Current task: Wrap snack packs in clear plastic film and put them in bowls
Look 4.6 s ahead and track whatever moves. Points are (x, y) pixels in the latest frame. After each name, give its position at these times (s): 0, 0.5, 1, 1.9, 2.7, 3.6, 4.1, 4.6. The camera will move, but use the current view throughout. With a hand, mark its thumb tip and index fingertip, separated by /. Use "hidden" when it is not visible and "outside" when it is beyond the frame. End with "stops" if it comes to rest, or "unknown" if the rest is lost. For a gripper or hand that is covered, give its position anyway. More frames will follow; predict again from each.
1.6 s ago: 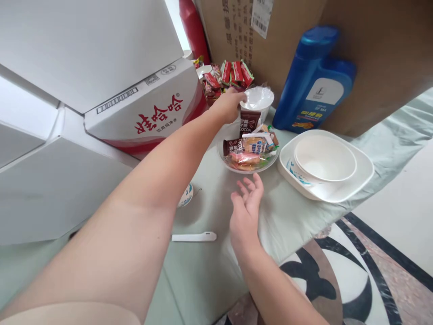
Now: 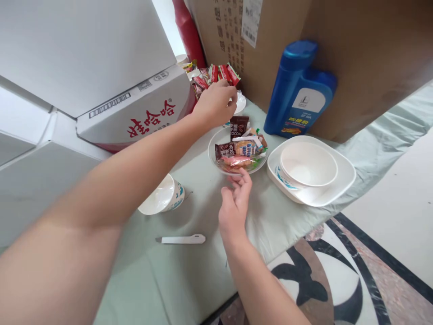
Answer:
clear plastic bowl of snack packs: (238, 151) (242, 141) (238, 119) stops
bundle of snack packs in clear film: hidden hidden hidden hidden outside (9, 239) outside outside
left hand: (229, 105)/(236, 106) (242, 162)/(258, 146) (251, 141)/(257, 122) (200, 172)/(204, 150) outside outside outside outside/(63, 312)
right hand: (225, 189)/(238, 170) (229, 191)/(240, 174) (224, 193)/(234, 177) (205, 207)/(214, 190) outside (18, 241)/(21, 223) outside (80, 301)/(98, 291)

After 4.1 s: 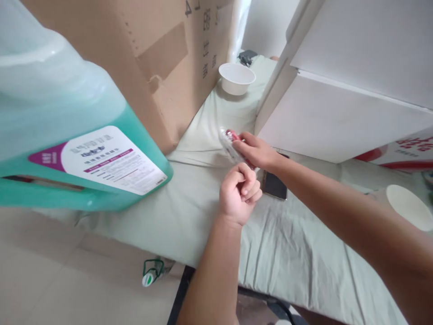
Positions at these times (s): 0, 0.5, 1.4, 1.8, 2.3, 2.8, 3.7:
bundle of snack packs in clear film: (235, 144) (355, 228) (347, 214) (348, 224) (321, 225) (314, 218) (314, 218)
white utility knife: (382, 246) (382, 246) (372, 235) (380, 231) (346, 217) hidden hidden
white plastic bowl: (237, 78) (237, 78) (237, 78) (237, 78) (237, 78) (237, 78) (224, 113)
left hand: (250, 176)/(244, 182) (362, 225)/(341, 208) (348, 223)/(329, 191) (341, 229)/(335, 198) (310, 218)/(309, 204) (275, 179)/(276, 176) (249, 170)/(249, 177)
right hand: (231, 143)/(235, 149) (353, 213)/(320, 209) (378, 241)/(370, 234) (384, 231)/(371, 227) (350, 226)/(343, 213) (266, 156)/(258, 151) (219, 137)/(211, 141)

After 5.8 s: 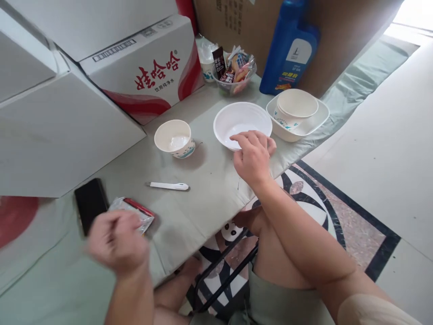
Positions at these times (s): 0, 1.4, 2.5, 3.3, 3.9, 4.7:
bundle of snack packs in clear film: (134, 215) (134, 215) (138, 222) (144, 228) (157, 221) (161, 222)
white plastic bowl: (242, 125) (305, 102) hidden hidden hidden hidden
large paper bowl with blue pattern: (296, 108) (411, 64) hidden hidden hidden hidden
left hand: (147, 203)/(150, 206) (296, 118)/(297, 110) (126, 233)/(110, 224) (104, 234)/(108, 238) (138, 227)/(127, 222) (134, 231)/(120, 223)
right hand: (242, 150)/(229, 140) (339, 121)/(331, 109) (174, 213)/(167, 208) (150, 216)/(141, 215) (157, 213)/(153, 209) (174, 196)/(171, 177)

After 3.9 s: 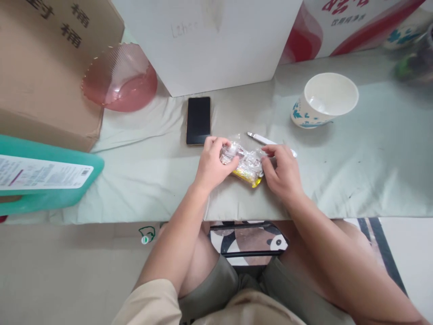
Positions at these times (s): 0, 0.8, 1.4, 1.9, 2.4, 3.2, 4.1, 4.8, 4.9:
bundle of snack packs in clear film: (244, 163) (248, 167) (247, 163) (236, 152) (238, 144) (235, 135) (254, 152) (247, 152) (247, 151)
white utility knife: (269, 143) (269, 143) (267, 142) (281, 145) (279, 143) (277, 140) (278, 140) (269, 140) (269, 139)
left hand: (234, 158)/(231, 147) (230, 159)/(227, 144) (246, 159)/(236, 150) (227, 141)/(218, 133) (242, 146)/(227, 131) (239, 154)/(236, 137) (207, 146)/(207, 134) (143, 110)/(133, 93) (141, 111)/(137, 104)
right hand: (264, 158)/(260, 152) (276, 152)/(284, 132) (265, 153)/(265, 153) (272, 150)/(268, 158) (251, 159)/(266, 159) (277, 147)/(265, 159) (253, 155)/(266, 154) (247, 155)/(258, 153) (247, 154)/(258, 152)

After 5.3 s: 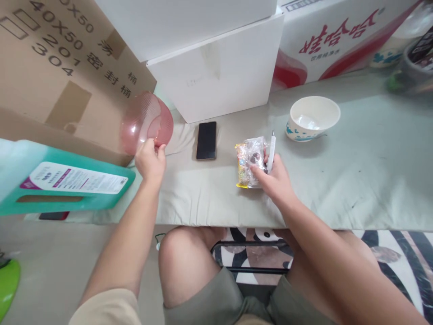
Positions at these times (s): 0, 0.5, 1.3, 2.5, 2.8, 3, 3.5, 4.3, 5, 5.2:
bundle of snack packs in clear film: (252, 162) (281, 152) (323, 144) (226, 169) (233, 169) (236, 171) (248, 174) (247, 174) (247, 174) (246, 170)
white utility knife: (271, 153) (308, 146) (365, 144) (256, 170) (268, 163) (265, 164) (280, 162) (276, 160) (270, 160) (275, 158)
pink translucent scalloped bowl: (147, 125) (214, 113) (267, 122) (263, 123) stops
left hand: (164, 146)/(161, 146) (223, 158)/(219, 162) (256, 158)/(259, 149) (226, 166)/(217, 156) (234, 174)/(223, 156) (239, 176)/(228, 156) (245, 182)/(242, 159) (247, 179)/(237, 153) (246, 176)/(245, 167) (241, 171)/(239, 163)
right hand: (250, 166)/(262, 163) (278, 157)/(292, 158) (320, 149)/(329, 145) (245, 179)/(252, 180) (253, 171)/(258, 174) (248, 174)/(257, 173) (256, 171)/(264, 173) (256, 167)/(266, 175) (255, 169)/(265, 176) (261, 167)/(266, 175)

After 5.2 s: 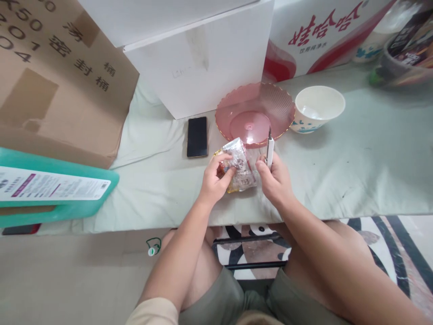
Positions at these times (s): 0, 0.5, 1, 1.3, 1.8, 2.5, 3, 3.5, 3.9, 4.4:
bundle of snack packs in clear film: (240, 166) (222, 172) (219, 175) (216, 173) (206, 168) (193, 164) (187, 160) (210, 172) (229, 189) (229, 190)
white utility knife: (270, 152) (246, 173) (230, 174) (228, 178) (223, 182) (227, 188) (227, 186) (249, 172) (259, 165) (267, 170)
left hand: (235, 167)/(232, 159) (220, 176)/(217, 164) (221, 182)/(207, 161) (218, 179)/(205, 161) (206, 174)/(188, 162) (189, 171)/(169, 163) (180, 168)/(165, 163) (208, 177)/(191, 170) (222, 183)/(212, 176) (209, 178)/(213, 177)
right hand: (256, 162)/(261, 170) (244, 178)/(243, 188) (232, 184)/(233, 176) (230, 186)/(234, 182) (226, 191)/(232, 185) (228, 192)/(233, 186) (229, 192)/(234, 189) (252, 174)/(253, 173) (258, 169)/(255, 164) (247, 189)/(237, 187)

